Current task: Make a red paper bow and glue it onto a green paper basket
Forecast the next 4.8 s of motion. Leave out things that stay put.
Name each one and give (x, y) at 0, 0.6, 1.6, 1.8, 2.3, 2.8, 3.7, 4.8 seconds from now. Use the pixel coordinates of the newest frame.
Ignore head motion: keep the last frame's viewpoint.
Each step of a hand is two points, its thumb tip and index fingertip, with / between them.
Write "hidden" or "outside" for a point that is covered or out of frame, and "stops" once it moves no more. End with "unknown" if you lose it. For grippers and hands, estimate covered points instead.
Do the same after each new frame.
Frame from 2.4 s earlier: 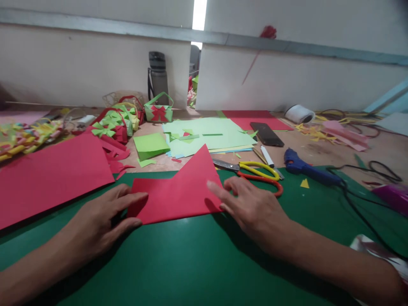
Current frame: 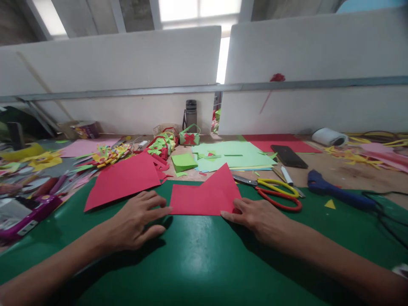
left hand: (166, 229)/(175, 215) (207, 240)/(212, 221) (205, 232)/(209, 222) (203, 230)/(206, 223) (204, 207)/(192, 217) (207, 216)/(194, 218) (179, 214)/(164, 218) (180, 190)/(180, 191)
right hand: (248, 219)/(222, 217) (219, 214)/(228, 220) (249, 215)/(258, 221) (253, 213)/(265, 221) (232, 216)/(229, 221) (236, 218)/(226, 218) (231, 216)/(223, 214) (227, 225)/(226, 219)

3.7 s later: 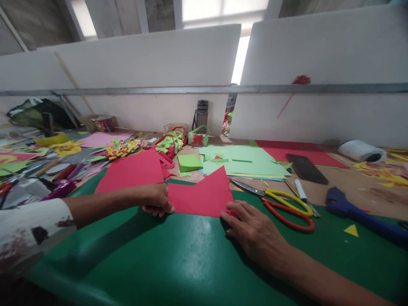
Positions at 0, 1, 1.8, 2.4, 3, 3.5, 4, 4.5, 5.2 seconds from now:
large folded red paper sheet: (205, 196) (204, 199) (213, 194) (213, 194) (213, 194) (209, 200) (203, 205) (206, 209) (203, 209)
long thin craft knife: (295, 194) (295, 194) (294, 186) (300, 182) (295, 184) (251, 193) (245, 197) (243, 201) (244, 212)
left hand: (177, 214)/(162, 215) (179, 190)/(180, 191) (200, 248)/(222, 215) (201, 252)/(223, 217) (199, 251)/(218, 216) (198, 225)/(204, 221) (189, 190)/(189, 188) (189, 191)/(193, 188) (188, 189)/(191, 190)
right hand: (231, 225)/(222, 221) (225, 234)/(225, 227) (292, 190)/(295, 185) (297, 193)/(302, 187) (294, 189)/(298, 188) (261, 203)/(246, 193) (253, 201)/(246, 199) (252, 202)/(245, 204) (252, 212)/(245, 215)

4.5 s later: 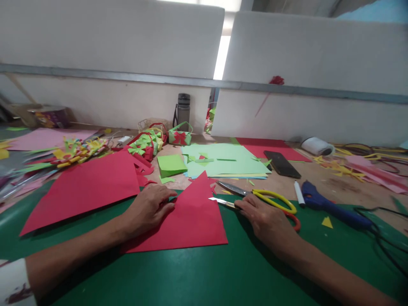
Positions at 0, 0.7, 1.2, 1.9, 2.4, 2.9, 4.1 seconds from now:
long thin craft knife: (233, 206) (235, 219) (235, 221) (239, 233) (240, 234) (240, 236) (238, 238)
left hand: (174, 202)/(177, 198) (171, 200)/(176, 200) (183, 213)/(192, 205) (189, 225)/(205, 216) (187, 224)/(205, 217) (188, 224)/(206, 216) (190, 224)/(203, 218)
right hand: (244, 207)/(235, 209) (245, 220)/(236, 223) (245, 221)/(236, 224) (251, 233)/(241, 235) (252, 234)/(242, 239) (253, 236)/(244, 241) (252, 238)/(242, 246)

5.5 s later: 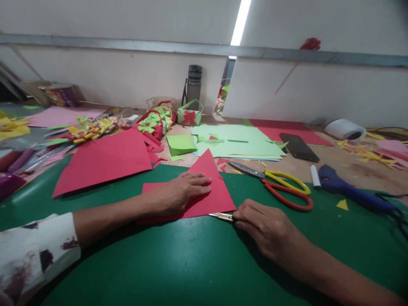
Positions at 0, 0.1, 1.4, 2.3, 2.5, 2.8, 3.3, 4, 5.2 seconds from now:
large folded red paper sheet: (209, 192) (207, 193) (194, 190) (191, 188) (190, 187) (190, 187) (190, 188) (191, 187) (223, 202)
long thin craft knife: (228, 218) (224, 217) (212, 218) (186, 222) (179, 223) (171, 223) (156, 224) (256, 197) (269, 214)
left hand: (202, 198)/(214, 194) (202, 198)/(214, 194) (187, 198)/(202, 197) (187, 199)/(200, 197) (187, 200)/(200, 197) (186, 199)/(199, 196) (185, 199)/(199, 196) (186, 186)/(181, 178) unknown
right hand: (239, 218)/(236, 226) (235, 218)/(231, 226) (223, 220)/(219, 228) (199, 222)/(195, 230) (192, 222)/(188, 231) (184, 222)/(182, 232) (170, 223)/(171, 231) (253, 197)/(247, 185) (248, 198)/(257, 205)

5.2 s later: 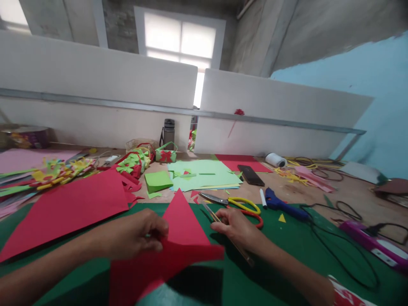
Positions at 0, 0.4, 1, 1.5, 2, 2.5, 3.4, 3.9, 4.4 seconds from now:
large folded red paper sheet: (180, 219) (180, 219) (182, 266) (162, 274) (158, 256) (171, 207) (176, 207) (168, 210) (161, 201)
red paper strip: hidden (180, 260) (147, 171) (157, 193) (131, 185) (125, 188) stops
long thin craft knife: (226, 233) (228, 231) (235, 244) (232, 241) (230, 236) (235, 237) (233, 201) (239, 209) (239, 209)
right hand: (213, 223)/(220, 228) (204, 207)/(201, 211) (186, 225)/(174, 212) (184, 234)/(180, 225) (190, 222)/(188, 223) (195, 206)/(198, 210) (232, 202)/(230, 200) (183, 241)/(184, 215) (178, 230)/(177, 215)

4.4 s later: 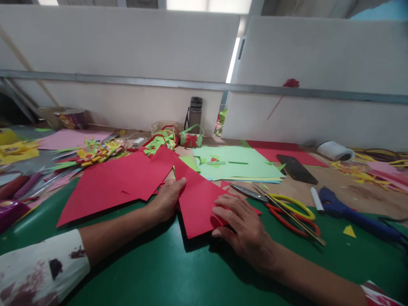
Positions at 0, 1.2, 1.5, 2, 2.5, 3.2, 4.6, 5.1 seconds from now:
large folded red paper sheet: (201, 202) (222, 207) (230, 214) (221, 245) (238, 227) (220, 258) (222, 247) (226, 233)
left hand: (192, 179)/(193, 182) (204, 183)/(202, 183) (201, 197)/(189, 179) (194, 221)/(194, 209) unknown
right hand: (213, 230)/(212, 213) (247, 196)/(236, 195) (254, 195)/(247, 194) (251, 236)/(235, 219) (255, 254)/(234, 234) (244, 262)/(217, 247) unknown

